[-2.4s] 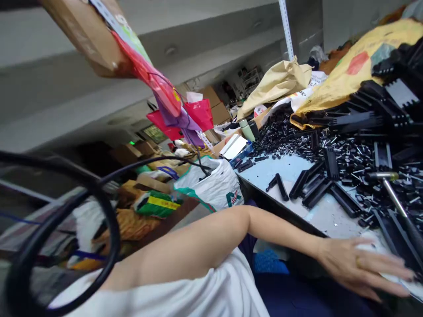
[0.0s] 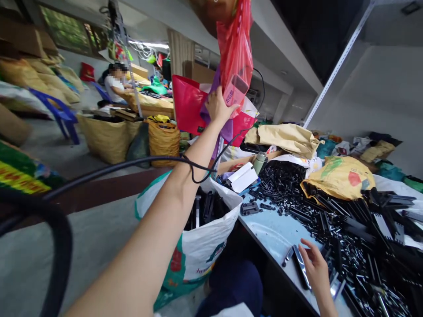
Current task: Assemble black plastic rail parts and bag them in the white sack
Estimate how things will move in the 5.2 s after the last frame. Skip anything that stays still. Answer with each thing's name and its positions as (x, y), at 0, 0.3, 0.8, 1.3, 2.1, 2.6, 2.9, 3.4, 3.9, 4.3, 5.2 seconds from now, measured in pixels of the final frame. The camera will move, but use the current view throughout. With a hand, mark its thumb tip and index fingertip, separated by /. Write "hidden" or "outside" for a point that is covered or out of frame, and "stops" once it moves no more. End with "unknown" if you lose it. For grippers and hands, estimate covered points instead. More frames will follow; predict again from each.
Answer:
red plastic bag with pink device: (235, 60) (235, 74) (248, 114) (248, 114) (248, 114) hidden hidden hidden hidden hidden hidden
black hinged plastic rail: (300, 266) (298, 262) (294, 253) (312, 253) (301, 265) (293, 272) (295, 275) (302, 291) (307, 269) (292, 272) (291, 278)
black slotted plastic rail: hidden hidden hidden hidden (323, 266) (329, 280) (329, 281) (333, 264) hidden hidden hidden
black plastic link bar: hidden hidden hidden hidden hidden hidden hidden hidden outside (316, 297) (317, 309)
left hand: (239, 105)/(221, 87) (236, 109)/(218, 91) (276, 242)/(281, 226) (278, 264)/(282, 251) unknown
right hand: (299, 248)/(299, 242) (298, 259)/(297, 253) (297, 264)/(298, 261) (317, 261)/(319, 258) (333, 279)/(340, 273) (335, 296)/(336, 282) (336, 302)/(335, 286) (408, 279)/(418, 277) (421, 304)/outside (326, 302)/(325, 300) (325, 307)/(325, 307)

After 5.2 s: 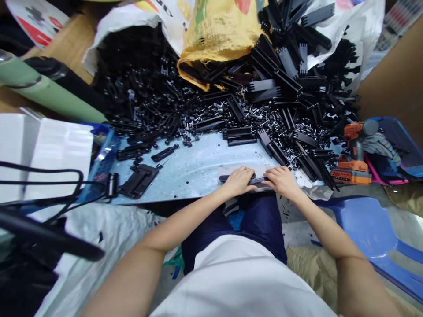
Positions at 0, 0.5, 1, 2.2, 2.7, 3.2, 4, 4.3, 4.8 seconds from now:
black hinged plastic rail: (238, 180) (239, 177) (239, 177) (243, 178) (253, 181) (265, 222) (225, 146) stops
black plastic link bar: (262, 184) (280, 182) (280, 182) (271, 182) (266, 184) hidden hidden hidden hidden
black pronged plastic rail: (268, 144) (268, 144) (268, 144) (268, 144) (268, 144) (268, 144) (259, 172) (248, 164) (247, 161)
small black plastic arm: hidden hidden hidden hidden hidden hidden hidden (229, 156) (237, 163)
left hand: (257, 185)/(253, 174) (290, 167)/(289, 169) (281, 168)/(283, 170) (225, 178)/(230, 174) (253, 185)/(243, 179) (240, 237)/(258, 202) (166, 146)/(166, 145) (221, 161)/(225, 151) (233, 170)/(236, 157)
right hand: (266, 179)/(267, 176) (295, 168)/(292, 164) (304, 159)/(304, 156) (259, 183)/(254, 176) (263, 189)/(276, 182) (259, 185)/(242, 174) (263, 174)/(261, 166) (244, 165)/(240, 157) (240, 169)/(235, 150)

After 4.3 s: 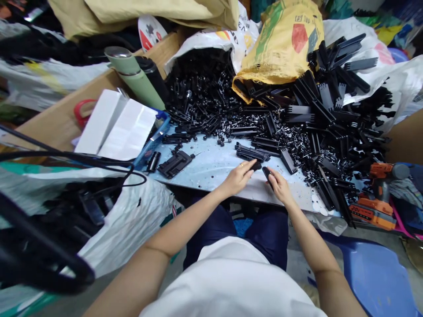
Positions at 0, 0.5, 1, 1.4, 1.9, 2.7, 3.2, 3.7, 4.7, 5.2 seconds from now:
black pronged plastic rail: (268, 176) (273, 173) (256, 175) (260, 192) (256, 187) (245, 187) (244, 187) (258, 184) stops
black plastic link bar: hidden hidden hidden hidden hidden (268, 199) (267, 197) (275, 194) (284, 195) (276, 194)
small black plastic arm: (256, 165) (265, 172) (250, 175) hidden hidden hidden hidden (250, 191) stops
left hand: (251, 167)/(256, 159) (262, 178)/(266, 167) (251, 178)/(250, 167) (255, 186)/(264, 186) (248, 185)/(255, 182) (264, 201)/(262, 186) (264, 200)/(261, 188) (228, 142)/(229, 140) (245, 180)/(248, 177) (245, 181)/(249, 177)
right hand: (268, 176)/(264, 168) (267, 178)/(265, 161) (261, 176)/(261, 162) (346, 150)/(352, 146) unknown

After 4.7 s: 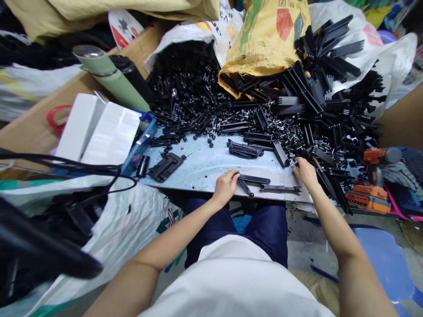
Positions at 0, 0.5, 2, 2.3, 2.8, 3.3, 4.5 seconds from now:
black pronged plastic rail: (254, 180) (255, 179) (248, 150) (246, 153) stops
black pronged plastic rail: (281, 154) (281, 154) (281, 149) (279, 157) (253, 174) (262, 165) (260, 181)
left hand: (239, 176)/(242, 173) (239, 177)/(243, 173) (257, 156)/(253, 141) (229, 131)/(226, 125) (201, 126)/(200, 124) (217, 133)/(217, 133) (249, 179)/(253, 169)
right hand: (295, 166)/(294, 160) (274, 177)/(272, 181) (280, 154)/(283, 147) (273, 156)/(277, 150) (253, 179)/(253, 168) (257, 169)/(257, 159) (305, 144)/(305, 138)

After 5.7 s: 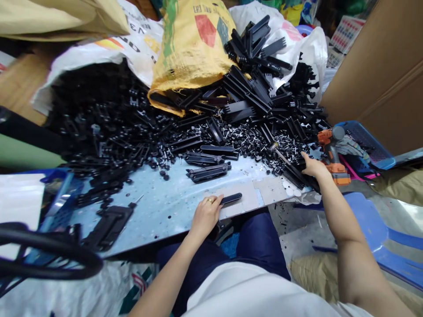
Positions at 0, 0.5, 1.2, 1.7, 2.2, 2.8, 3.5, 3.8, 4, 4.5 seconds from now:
black pronged plastic rail: (229, 200) (228, 199) (229, 198) (218, 198) (215, 202) (228, 196) stops
black plastic link bar: hidden hidden (301, 111) (243, 200) (236, 207) (250, 196) stops
left hand: (218, 203)/(223, 196) (220, 204)/(224, 196) (220, 201)/(225, 195) (225, 200)/(228, 191) (237, 211)/(229, 194) (255, 176)/(245, 167) (243, 138)/(246, 135) (245, 144)/(246, 143) (243, 147)/(245, 147) (227, 155)/(228, 154)
right hand: (304, 172)/(302, 156) (299, 131)/(306, 112) (302, 120)/(300, 117) (250, 199)/(252, 192) (243, 206)/(246, 199) (285, 193)/(285, 184) (267, 134)/(265, 130) (256, 142)/(255, 140) (257, 140)/(256, 139) (253, 155)/(252, 153)

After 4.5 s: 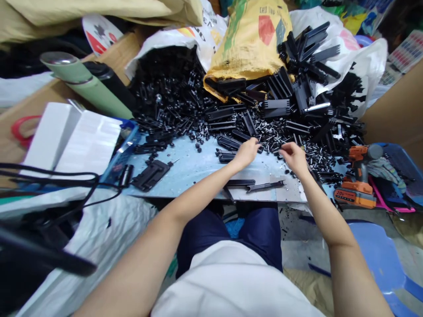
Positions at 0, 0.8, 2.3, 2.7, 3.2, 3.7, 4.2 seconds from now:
black pronged plastic rail: (240, 183) (240, 182) (246, 227) (241, 181) (233, 166) stops
black pronged plastic rail: hidden (248, 124) (248, 124) (248, 124) (254, 141) (249, 171) (252, 176)
small black plastic arm: hidden hidden hidden hidden hidden (212, 157) (235, 180)
left hand: (254, 146)/(255, 146) (224, 181)/(225, 174) (232, 225)/(241, 225) (249, 193)/(248, 177) (175, 134)/(175, 131) (211, 161)/(211, 158) (230, 184)/(234, 176)
right hand: (278, 152)/(278, 150) (253, 183)/(250, 184) (267, 222)/(257, 223) (236, 150)/(235, 142) (249, 127)/(245, 133) (250, 170)/(253, 163) (250, 180)/(247, 171)

